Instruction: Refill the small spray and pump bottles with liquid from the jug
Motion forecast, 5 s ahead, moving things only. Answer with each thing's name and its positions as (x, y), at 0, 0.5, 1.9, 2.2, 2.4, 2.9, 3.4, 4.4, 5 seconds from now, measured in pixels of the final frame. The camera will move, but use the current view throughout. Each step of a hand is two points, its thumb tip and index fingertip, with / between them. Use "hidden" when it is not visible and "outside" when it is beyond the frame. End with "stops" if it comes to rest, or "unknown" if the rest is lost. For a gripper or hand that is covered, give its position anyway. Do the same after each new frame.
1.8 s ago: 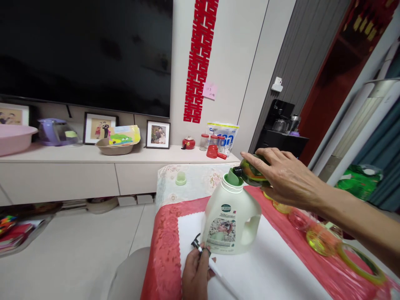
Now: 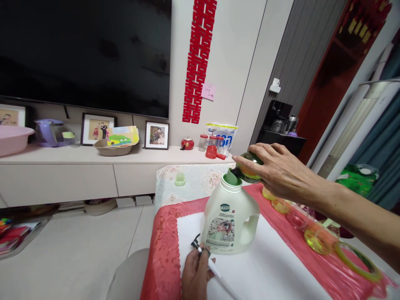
dark green round pump bottle: (249, 167) (249, 165) (250, 159) (250, 158) (250, 158) (249, 157) (249, 157) (291, 234) outside
black pump head with white tube: (200, 247) (200, 247) (200, 247) (200, 247) (200, 247) (200, 247) (200, 247) (198, 244) (183, 249)
left hand: (207, 247)/(203, 247) (208, 247)/(204, 246) (208, 247)/(203, 247) (208, 248)/(203, 246) (208, 248)/(204, 247) (207, 248)/(203, 247) (209, 246)/(204, 247) (207, 244)/(202, 243) (188, 249)/(179, 239)
right hand: (266, 168)/(235, 158) (266, 167)/(233, 157) (254, 161)/(228, 158) (254, 161)/(228, 158) (254, 160)/(227, 157) (255, 160)/(227, 158) (254, 160)/(227, 158) (285, 253)/(292, 203) outside/(254, 269)

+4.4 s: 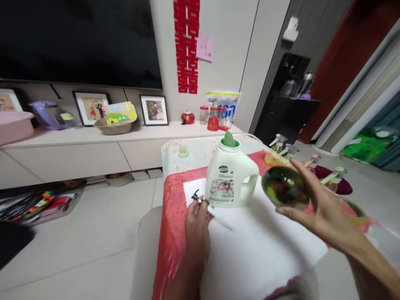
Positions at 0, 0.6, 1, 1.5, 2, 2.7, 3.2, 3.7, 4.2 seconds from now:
dark green round pump bottle: (285, 188) (248, 245) (245, 247) (243, 246) (243, 248) (244, 246) (249, 247) stops
black pump head with white tube: (200, 201) (182, 202) (204, 209) (221, 216) (225, 220) (233, 225) (248, 229) (247, 233) (247, 236)
left hand: (208, 200)/(204, 200) (186, 201)/(179, 195) (209, 211)/(199, 200) (225, 223)/(220, 208) (229, 232)/(224, 216) (235, 239)/(237, 222) (248, 240)/(248, 222) (250, 240)/(249, 228) (254, 241)/(250, 230)
right hand: (277, 203)/(291, 161) (243, 263)/(249, 216) (242, 269)/(247, 219) (238, 269)/(247, 217) (236, 271)/(245, 219) (236, 272)/(244, 220) (240, 270)/(248, 221) stops

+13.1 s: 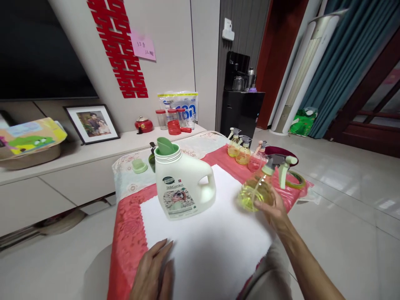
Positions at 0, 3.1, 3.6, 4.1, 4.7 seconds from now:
ribbed yellow spray bottle: (255, 193) hidden hidden hidden (220, 150)
gray and pale green spray head with tube: (280, 163) hidden hidden (123, 220) (141, 224)

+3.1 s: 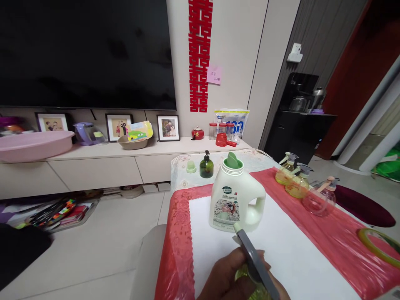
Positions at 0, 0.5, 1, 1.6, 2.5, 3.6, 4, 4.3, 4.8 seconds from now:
ribbed yellow spray bottle: hidden hidden hidden (287, 176) (260, 159) (258, 159) (257, 158) stops
gray and pale green spray head with tube: hidden hidden (190, 209) (194, 217) (196, 220) stops

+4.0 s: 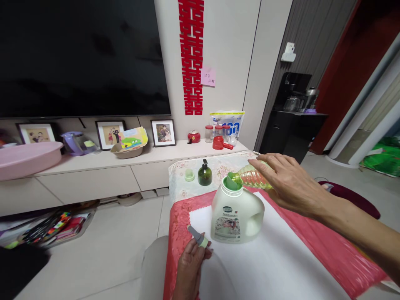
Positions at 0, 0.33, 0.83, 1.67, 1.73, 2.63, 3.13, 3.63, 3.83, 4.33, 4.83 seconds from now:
ribbed yellow spray bottle: (256, 178) (256, 176) (256, 175) (257, 171) (257, 171) (257, 168) (256, 165) (256, 164) stops
right hand: (273, 179)/(252, 163) (275, 178)/(252, 163) (277, 174)/(252, 161) (277, 170)/(253, 157) (277, 169)/(253, 157) (275, 166)/(254, 155) (272, 164)/(250, 154) (267, 164)/(247, 157) (263, 165)/(247, 158) (262, 165)/(243, 160) (263, 166)/(243, 161)

